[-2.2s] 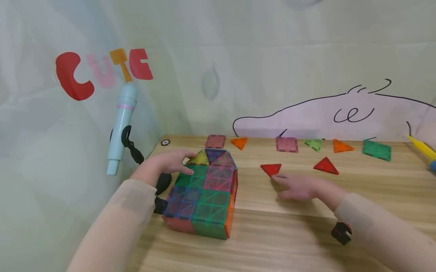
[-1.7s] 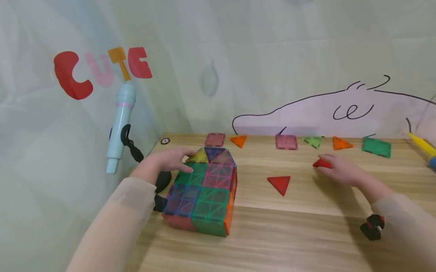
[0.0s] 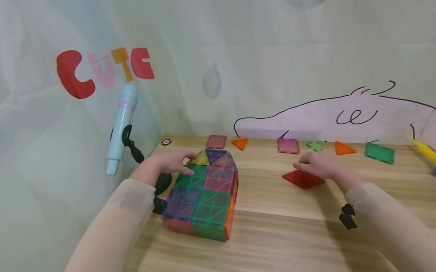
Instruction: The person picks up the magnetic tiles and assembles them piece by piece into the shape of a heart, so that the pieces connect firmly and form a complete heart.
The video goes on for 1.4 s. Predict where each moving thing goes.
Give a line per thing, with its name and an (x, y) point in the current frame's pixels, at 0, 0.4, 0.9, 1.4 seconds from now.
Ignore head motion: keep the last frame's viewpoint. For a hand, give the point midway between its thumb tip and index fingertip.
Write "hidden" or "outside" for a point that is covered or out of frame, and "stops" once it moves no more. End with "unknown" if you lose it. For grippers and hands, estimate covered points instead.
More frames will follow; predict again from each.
right hand: (284, 168) (252, 157) (236, 155) unknown

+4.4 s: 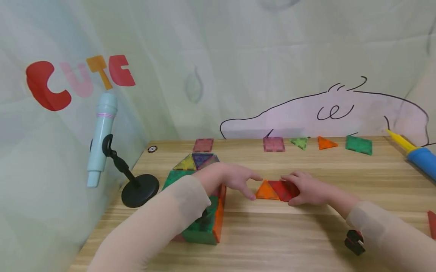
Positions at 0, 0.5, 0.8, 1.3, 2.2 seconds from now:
red triangular magnetic tile: (279, 188) (267, 188) (257, 192) stops
red triangular magnetic tile: (292, 190) (279, 192) (268, 195) (268, 190) (271, 193)
orange triangular magnetic tile: (266, 192) (253, 193) (243, 192) stops
left hand: (250, 186) (240, 168) (230, 161) (215, 160) (205, 160)
right hand: (274, 189) (261, 188) (250, 192) (249, 187) (268, 161)

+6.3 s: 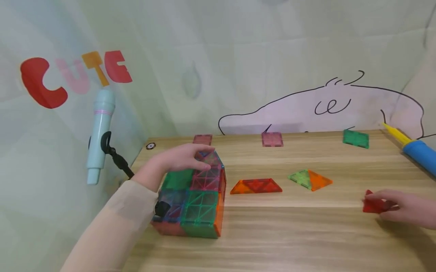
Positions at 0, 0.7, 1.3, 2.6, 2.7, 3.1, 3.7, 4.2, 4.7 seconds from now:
orange triangular magnetic tile: (318, 181) (310, 175) (307, 175) (293, 202) (285, 203) (265, 201) (265, 201) (258, 203) (259, 203)
light green triangular magnetic tile: (302, 178) (296, 178) (298, 181) (277, 204) (269, 204) (250, 204) (249, 204) (242, 206) (242, 207)
red triangular magnetic tile: (373, 203) (326, 182) (319, 176) (307, 203) (299, 203) (279, 201) (280, 204) (274, 205) (274, 205)
left hand: (205, 158) (209, 158) (215, 158) (208, 157) (208, 157) (208, 156) (206, 156) (205, 156) (202, 156)
right hand: (361, 205) (316, 184) (300, 175) (285, 201) (277, 201) (258, 199) (268, 199) (263, 200) (264, 199)

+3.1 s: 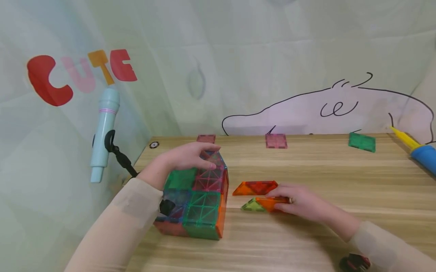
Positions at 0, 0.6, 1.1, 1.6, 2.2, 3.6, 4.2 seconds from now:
pink square magnetic tile: (276, 141) (276, 141) (276, 141) (276, 141) (276, 141) (310, 186) (290, 192)
left hand: (211, 157) (209, 156) (208, 157) (205, 156) (200, 168) (246, 195) (250, 192)
right hand: (261, 202) (272, 202) (266, 202) (267, 202) (275, 153) (300, 183) (278, 192)

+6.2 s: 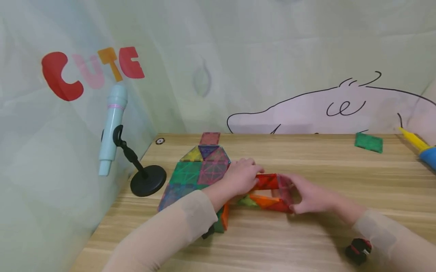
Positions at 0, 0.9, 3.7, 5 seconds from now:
orange triangular magnetic tile: (264, 201) (272, 202) (274, 205) (274, 205)
light green triangular magnetic tile: (247, 202) (256, 203) (258, 210) (258, 210)
red triangular magnetic tile: (280, 206) (287, 206) (292, 206) (292, 206)
green square magnetic tile: (369, 142) (369, 142) (351, 147) (282, 177)
right hand: (275, 190) (276, 189) (335, 162) (279, 178)

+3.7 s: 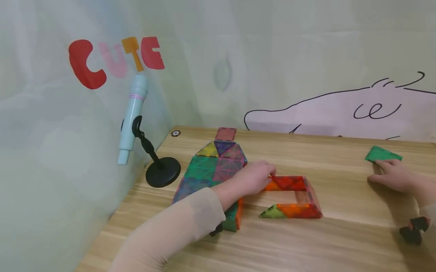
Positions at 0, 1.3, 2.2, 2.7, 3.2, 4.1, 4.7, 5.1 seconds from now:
red triangular magnetic tile: (284, 182) (279, 182) (297, 178) (320, 171) (320, 171) (320, 172) (321, 171) hidden
orange triangular magnetic tile: (271, 185) (269, 185) (285, 181) (308, 173) stops
orange triangular magnetic tile: (291, 210) (291, 210) (307, 206) (329, 198) stops
light green triangular magnetic tile: (272, 213) (272, 213) (289, 207) (311, 197) stops
red triangular magnetic tile: (310, 212) (310, 212) (327, 212) (349, 206) stops
green square magnetic tile: (383, 156) (304, 182) (311, 188) (335, 179) stops
multicolored magnetic tile box structure: (211, 180) (211, 180) (211, 180) (214, 185) (215, 188) (214, 188) (231, 193) (231, 193)
left hand: (264, 178) (260, 176) (255, 168) (231, 161) (231, 165) (199, 164) (208, 140) (213, 142)
right hand: (360, 170) (298, 182) (301, 185) (324, 178) stops

